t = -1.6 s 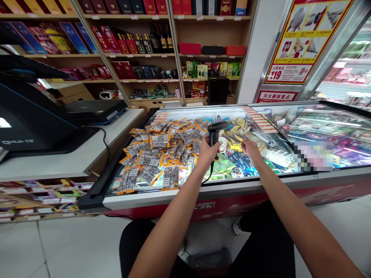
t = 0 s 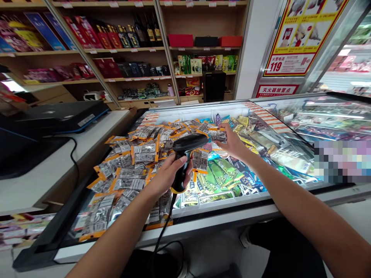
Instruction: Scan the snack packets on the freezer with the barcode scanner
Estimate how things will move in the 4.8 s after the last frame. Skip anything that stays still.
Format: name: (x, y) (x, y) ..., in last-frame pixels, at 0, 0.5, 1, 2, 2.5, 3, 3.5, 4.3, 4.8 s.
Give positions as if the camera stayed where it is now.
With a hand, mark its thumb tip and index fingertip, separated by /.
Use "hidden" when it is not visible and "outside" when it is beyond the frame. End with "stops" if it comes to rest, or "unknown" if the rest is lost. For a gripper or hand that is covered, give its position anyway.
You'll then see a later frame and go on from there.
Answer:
black barcode scanner: (185, 152) (163, 145) (179, 160) (170, 148) (170, 150) (168, 151) (180, 161) (186, 163) (171, 153)
orange-edged snack packet: (218, 136) (241, 129) hidden hidden hidden hidden hidden hidden hidden
orange-edged snack packet: (200, 161) (200, 161) (209, 156) (256, 127) (256, 132) hidden hidden hidden hidden
orange-edged snack packet: hidden hidden hidden hidden hidden (202, 140) (221, 130) (220, 130) (236, 131)
left hand: (188, 158)/(191, 161) (165, 146)/(175, 146) (180, 161)/(186, 164) (163, 142)/(180, 147) (164, 144)/(181, 148) (164, 147)/(182, 151) (179, 159)/(189, 162) (183, 165)/(190, 168) (167, 152)/(181, 155)
right hand: (215, 142)/(217, 129) (227, 136)/(232, 126) (210, 146)/(214, 142) (251, 126)/(261, 117) (250, 133)/(252, 127) (202, 141)/(209, 140) (220, 126)/(224, 125) (220, 126)/(223, 124) (234, 128)/(240, 121)

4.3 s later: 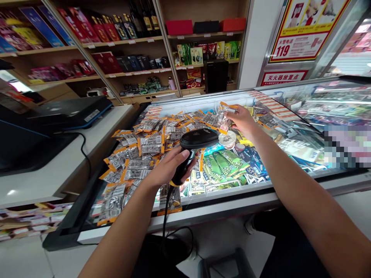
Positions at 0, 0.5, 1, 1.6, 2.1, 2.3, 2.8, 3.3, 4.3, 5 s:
black barcode scanner: (192, 148) (177, 137) (168, 135) (189, 145) (180, 139) (171, 135) (175, 138) (186, 140) (178, 137) (178, 138)
orange-edged snack packet: (224, 118) (240, 119) hidden hidden hidden hidden hidden hidden hidden hidden
orange-edged snack packet: hidden (198, 140) (195, 141) (212, 118) (234, 115) hidden hidden hidden hidden hidden
orange-edged snack packet: hidden hidden hidden hidden hidden hidden (197, 145) (215, 128) (249, 116) hidden
left hand: (189, 152)/(195, 156) (172, 138)/(186, 143) (160, 128)/(180, 136) (189, 146)/(195, 151) (177, 138)/(189, 144) (167, 131)/(183, 138) (171, 133)/(185, 140) (185, 143)/(186, 153) (176, 137)/(187, 142) (177, 137)/(187, 142)
right hand: (224, 113)/(227, 112) (238, 116)/(245, 109) (201, 137)/(202, 132) (215, 120)/(219, 121) (236, 114)/(238, 111) (244, 116)/(250, 110) (200, 146)/(201, 142) (219, 117)/(225, 126) (254, 104)/(251, 108) (200, 150)/(202, 145)

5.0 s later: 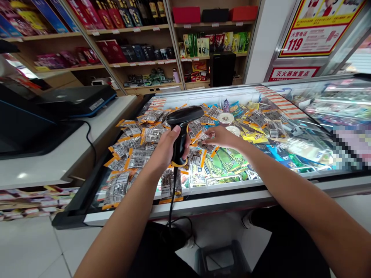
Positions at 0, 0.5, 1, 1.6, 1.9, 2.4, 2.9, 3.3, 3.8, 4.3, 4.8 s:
black barcode scanner: (182, 128) (193, 136) (180, 128) (180, 129) (189, 136) (196, 143) (172, 124) (173, 126) (189, 133) (179, 128) (160, 120)
orange-edged snack packet: (202, 140) (222, 111) (243, 112) hidden hidden hidden hidden hidden hidden hidden hidden
orange-edged snack packet: hidden hidden hidden (197, 151) (224, 120) (226, 121) (248, 116) hidden hidden hidden hidden
orange-edged snack packet: hidden hidden hidden hidden hidden hidden hidden (191, 155) (219, 128) (234, 119) hidden
left hand: (181, 127)/(190, 133) (192, 137)/(195, 145) (176, 124)/(190, 133) (176, 123)/(189, 133) (188, 135)/(193, 144) (197, 144)/(194, 153) (165, 118)/(183, 128) (169, 119)/(184, 128) (187, 134)/(194, 141) (174, 125)/(189, 133) (152, 115)/(171, 124)
right hand: (202, 143)/(205, 138) (221, 111)/(227, 112) (246, 106)/(249, 103) (202, 158)/(205, 150) (227, 117)/(229, 116) (231, 114)/(236, 114) unknown

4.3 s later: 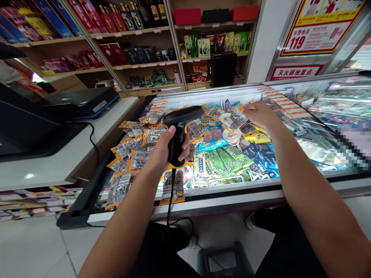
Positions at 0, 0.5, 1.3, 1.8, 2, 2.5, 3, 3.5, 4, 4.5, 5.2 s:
black barcode scanner: (180, 129) (161, 121) (187, 132) (181, 128) (181, 129) (180, 129) (181, 129) (193, 138) (191, 134) (180, 127) (187, 130)
orange-edged snack packet: hidden (185, 155) (212, 128) (230, 124) (250, 118) hidden hidden hidden hidden hidden hidden
orange-edged snack packet: hidden hidden hidden hidden hidden (198, 130) (214, 127) (220, 125) (226, 123) hidden hidden
left hand: (175, 126)/(189, 133) (153, 116)/(171, 125) (188, 134)/(187, 143) (183, 129)/(188, 135) (183, 129)/(189, 135) (182, 129)/(186, 136) (183, 128)/(187, 136) (193, 140)/(194, 151) (191, 136)/(194, 143) (183, 127)/(187, 133) (188, 132)/(191, 138)
right hand: (242, 113)/(241, 113) (188, 151)/(190, 144) (212, 133)/(217, 119) (228, 124)/(235, 114) (245, 118)/(251, 113) (205, 136)/(204, 123) (212, 134)/(219, 126) unknown

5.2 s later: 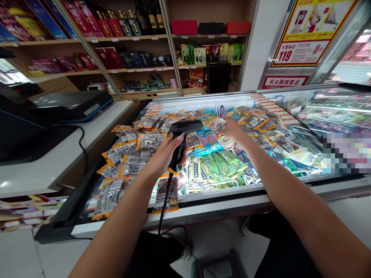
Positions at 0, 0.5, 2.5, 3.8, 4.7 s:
black barcode scanner: (183, 136) (194, 142) (194, 144) (168, 128) (200, 137)
orange-edged snack packet: (218, 126) (218, 115) hidden hidden hidden
orange-edged snack packet: hidden hidden hidden (190, 142) (222, 112)
left hand: (184, 137)/(186, 143) (196, 145)/(194, 155) (195, 147)/(193, 155) (165, 124)/(177, 136) (200, 142)/(200, 148)
right hand: (217, 131)/(220, 121) (213, 123)/(215, 121) unknown

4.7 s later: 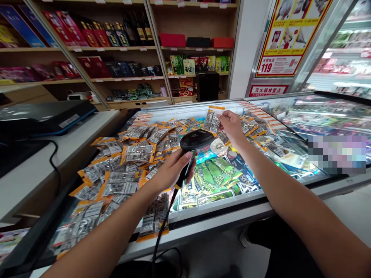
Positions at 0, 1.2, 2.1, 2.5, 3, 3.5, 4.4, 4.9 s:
black barcode scanner: (192, 148) (167, 139) (189, 153) (169, 139) (150, 135) (148, 133) (174, 144) (187, 149)
orange-edged snack packet: hidden (198, 145) (215, 132) (225, 134) hidden hidden hidden hidden
orange-edged snack packet: hidden hidden hidden hidden (180, 133) (184, 140) (207, 138) (216, 133)
left hand: (193, 153)/(194, 160) (167, 137)/(173, 148) (191, 157)/(186, 168) (167, 138)/(175, 146) (146, 131)/(158, 140) (144, 130)/(158, 137) (174, 145)/(179, 151) (186, 155)/(187, 161)
right hand: (218, 115)/(221, 118) (194, 147)/(195, 139) (212, 120)/(216, 121) (233, 116)/(235, 112) (182, 131)/(185, 127) (188, 148)/(183, 138) (207, 126)/(208, 130) (216, 120)/(215, 124)

